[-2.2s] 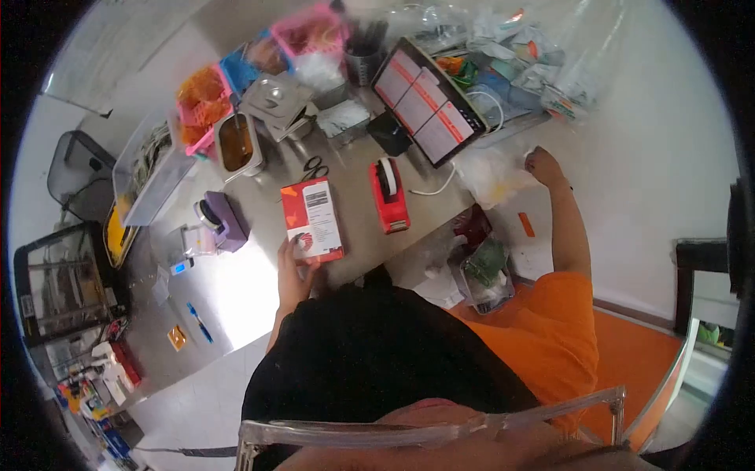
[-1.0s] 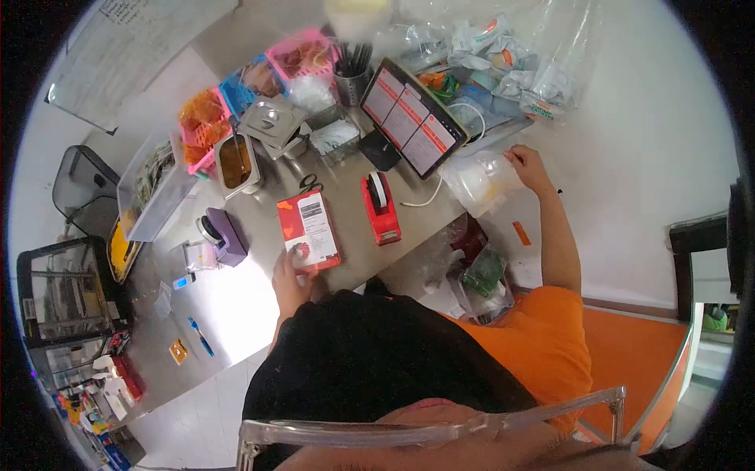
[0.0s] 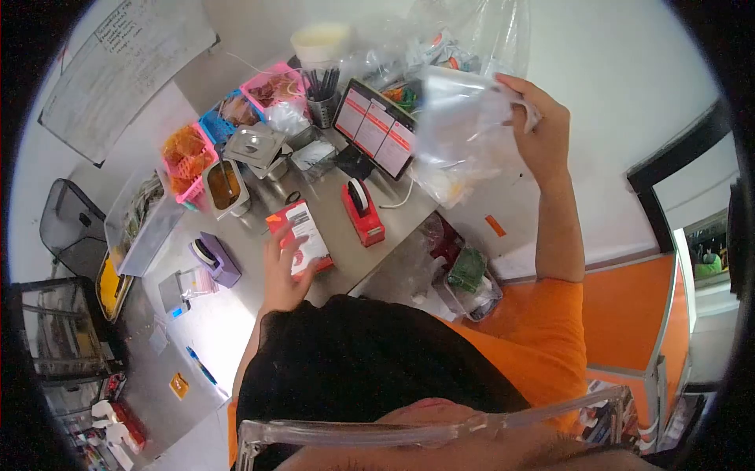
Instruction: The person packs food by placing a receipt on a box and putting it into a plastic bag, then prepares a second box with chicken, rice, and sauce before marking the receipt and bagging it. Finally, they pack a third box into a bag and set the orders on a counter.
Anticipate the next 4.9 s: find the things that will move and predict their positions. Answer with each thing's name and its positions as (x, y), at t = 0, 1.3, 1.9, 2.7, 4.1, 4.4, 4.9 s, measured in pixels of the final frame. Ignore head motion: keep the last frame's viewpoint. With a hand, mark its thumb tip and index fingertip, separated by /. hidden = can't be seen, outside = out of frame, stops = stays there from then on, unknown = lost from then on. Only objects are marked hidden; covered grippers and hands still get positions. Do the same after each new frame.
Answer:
red takeout box with receipt: (300, 240) (300, 240) (300, 240) (300, 240) (300, 240) (293, 236) (284, 266)
clear plastic bag: (462, 120) (274, 306) (309, 288) (231, 335) (254, 344) (245, 317) (269, 317)
clear plastic bag: hidden (250, 313) (155, 254) (166, 273) stops
left hand: (314, 264)/(299, 233) (208, 340)/(212, 335) (149, 281)/(136, 288) (219, 357)/(215, 360) (212, 374)/(216, 366) (217, 365)/(212, 349) (244, 341)/(249, 342)
right hand: (521, 108)/(501, 76) (355, 224)/(326, 262) (295, 285)/(298, 273) (259, 308)/(232, 290) (304, 315)/(300, 317) (280, 250)/(282, 249) (297, 293)/(280, 240)

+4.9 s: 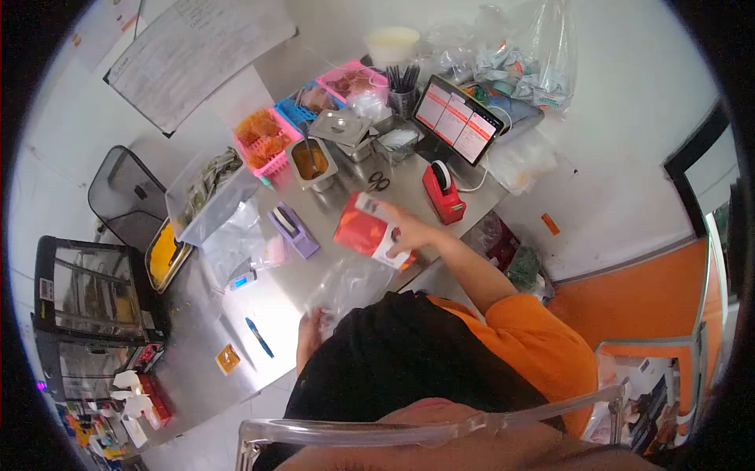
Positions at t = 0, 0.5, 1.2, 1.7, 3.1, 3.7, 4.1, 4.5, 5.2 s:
red takeout box with receipt: (375, 231) (363, 273) (360, 256) (367, 249) (367, 249) (367, 249) (380, 240) (363, 228) (364, 251)
clear plastic bag: (348, 286) (360, 261) (360, 263) (368, 247) (334, 259) (344, 258) (356, 241) (351, 231) (358, 250)
left hand: (318, 308)/(323, 311) (321, 276)/(320, 283) (349, 291)/(330, 281) (330, 281)/(311, 276) (301, 266)/(292, 231) (387, 266)/(363, 238) (336, 231)/(350, 228) (341, 230)/(337, 219) (341, 255)/(335, 251)
right hand: (389, 254)/(376, 204) (386, 233)/(391, 225) (396, 258)/(393, 225) (378, 105)/(384, 99) (358, 183)/(343, 179) (303, 309)/(291, 286) (409, 212)/(403, 198) (400, 228)/(404, 249) (407, 130)/(407, 130)

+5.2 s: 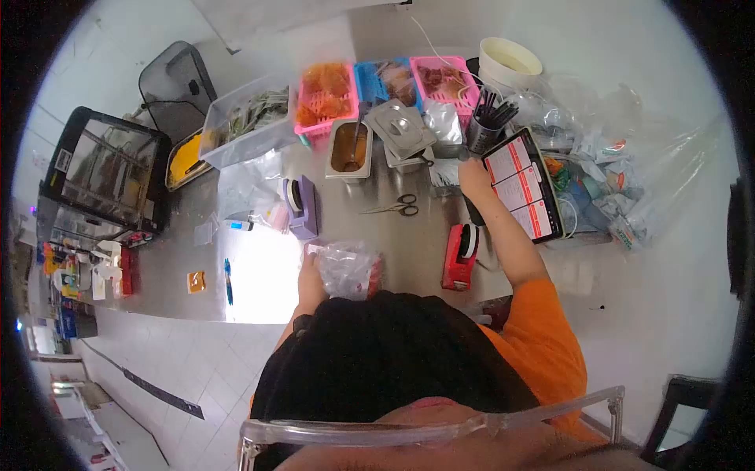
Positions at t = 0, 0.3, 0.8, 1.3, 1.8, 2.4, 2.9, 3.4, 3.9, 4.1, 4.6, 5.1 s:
red takeout box with receipt: (349, 271) (348, 277) (333, 282) (331, 295) (331, 295) (331, 295) (331, 295) (386, 266) (413, 256) (427, 255) stops
clear plastic bag: (346, 266) (331, 270) (337, 279) (360, 284) (326, 271) (331, 271) (331, 270) (369, 253) (392, 268) (393, 262) stops
left hand: (326, 264)/(324, 254) (326, 279)/(322, 264) (324, 284)/(325, 279) (321, 286)/(327, 279) (319, 275)/(327, 275) (317, 279)/(326, 276) (320, 280)/(325, 275) (352, 260)/(362, 258) (322, 313)/(328, 307) (260, 343)/(266, 339) (224, 407)/(229, 404) (182, 386)/(184, 384)
right hand: (466, 171)/(467, 170) (471, 166)/(472, 167) (346, 283)/(345, 271) (341, 290)/(339, 279) (322, 296)/(317, 287) (326, 286)/(327, 274) (335, 280)/(336, 276) (452, 313)/(452, 312) (403, 258)/(404, 256) (273, 332)/(268, 326) (202, 383)/(200, 373) (125, 312)/(124, 305)

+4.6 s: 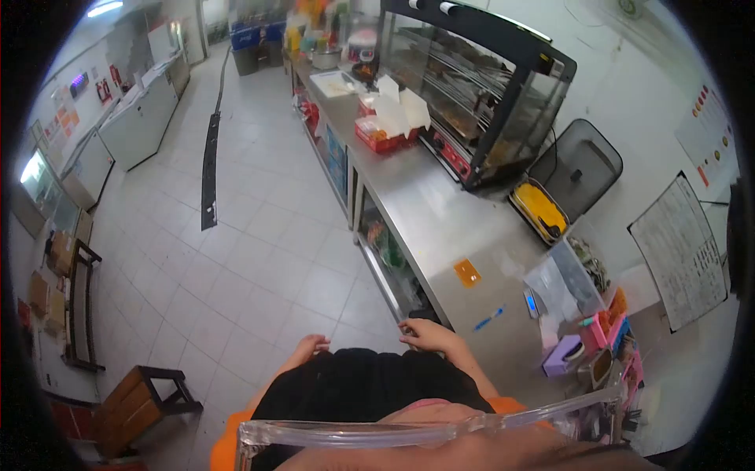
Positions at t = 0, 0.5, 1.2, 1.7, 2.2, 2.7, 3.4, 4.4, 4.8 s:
white takeout box with chicken and rice: (383, 130) (383, 130) (383, 130) (383, 130) (376, 138) (413, 185) (472, 232) stops
white paper receipt: (449, 8) (449, 8) (449, 8) (382, 44) (353, 99) (381, 110) (449, 177) (444, 171) (457, 227)
orange sauce packet: (467, 273) (467, 273) (467, 273) (467, 273) (467, 273) (467, 273) (461, 267) (472, 229) (471, 229)
left hand: (322, 336)/(324, 338) (287, 243)/(289, 245) (314, 125)/(316, 127) (339, 68)/(347, 68) (354, 75)/(365, 86) (380, 77)/(393, 94) (456, 137)/(470, 169) (453, 147)/(461, 174) (455, 228)/(451, 235)
right hand: (401, 340)/(402, 326) (400, 171)/(402, 164) (389, 35)/(394, 26) (369, 36)/(368, 35) (383, 139)/(390, 141) (415, 195)/(412, 201) (463, 259)/(468, 262) (485, 217)/(488, 218) (490, 308)/(502, 308)

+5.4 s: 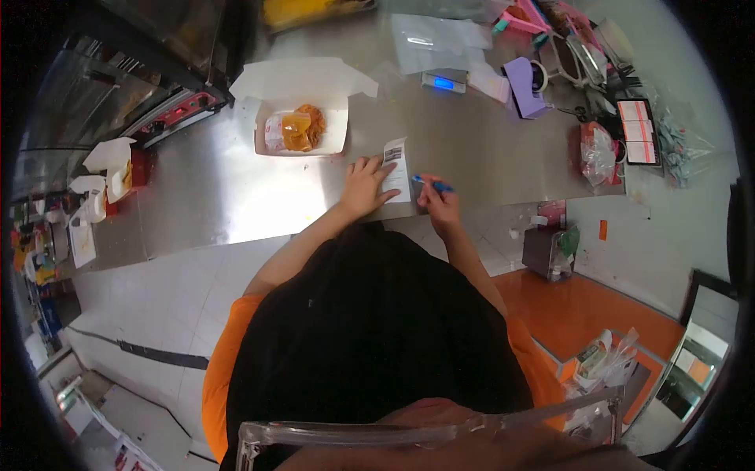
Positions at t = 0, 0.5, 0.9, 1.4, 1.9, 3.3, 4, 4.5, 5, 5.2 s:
white paper receipt: (396, 171) (392, 169) (391, 165) (391, 164) (389, 164) (382, 156) stops
orange sauce packet: (297, 130) (297, 130) (297, 130) (297, 130) (297, 130) (297, 130) (297, 130) (282, 132) (264, 135) (251, 157)
blue pen: (434, 185) (418, 192) (415, 201) (412, 211) (411, 216) (405, 163) stops
left hand: (396, 193)/(392, 166) (393, 198)/(389, 162) (392, 197)/(390, 162) (394, 197)/(389, 162) (393, 198)/(390, 162) (257, 112)/(228, 87) (238, 107)/(241, 98) (240, 110)/(240, 105) (241, 117)/(245, 106) (237, 133)/(244, 114)
right hand: (423, 189)/(420, 179) (420, 179)/(419, 161) (400, 189)/(393, 191) (397, 194)/(392, 194) (395, 199)/(394, 197) (376, 124)/(374, 94) (300, 99)/(300, 80) (295, 126)/(302, 112) (300, 137)/(303, 115) (323, 98)/(332, 73)

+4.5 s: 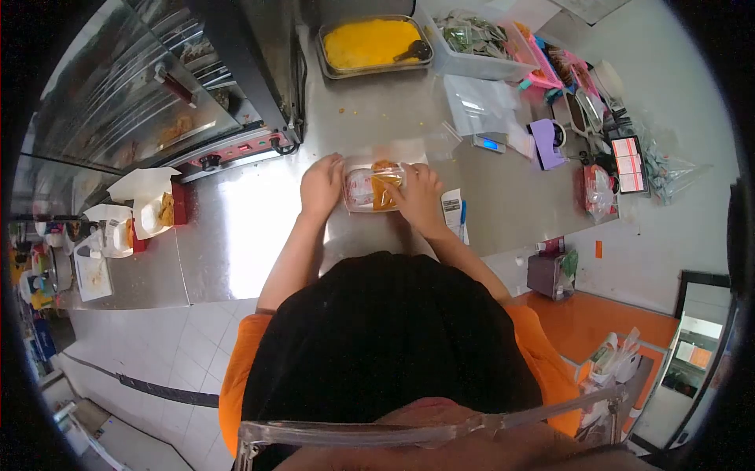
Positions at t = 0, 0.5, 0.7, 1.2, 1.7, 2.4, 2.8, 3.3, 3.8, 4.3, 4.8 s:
white takeout box with chicken and rice: (380, 186) (384, 185) (386, 187) (382, 198) (381, 203) (383, 202) (381, 204) (381, 204) (380, 204) (382, 201) (440, 205)
white paper receipt: (453, 213) (453, 213) (453, 213) (453, 213) (453, 213) (453, 213) (453, 213) (453, 213) (453, 213) (453, 213) (496, 196)
orange sauce packet: (386, 191) (388, 196) (396, 220) (396, 220) (396, 220) (396, 220) (396, 220) (396, 220) hidden hidden hidden
left hand: (341, 163)/(337, 157) (339, 170)/(339, 158) (331, 184)/(338, 166) (349, 197)/(349, 187) (366, 228)/(343, 187) (369, 245)/(370, 197) (365, 238)/(368, 196) (361, 237)/(364, 194) (358, 240)/(369, 201) (363, 239)/(367, 201) (437, 247)/(437, 216)
right hand: (395, 185)/(402, 173) (398, 195)/(402, 175) (429, 165)/(443, 146) (419, 189)/(428, 175) (414, 223)/(418, 192) (411, 241)/(415, 185) (411, 243)/(420, 184) (420, 218)/(422, 186) (408, 238)/(421, 195) (416, 220)/(419, 192) (490, 205)/(510, 189)

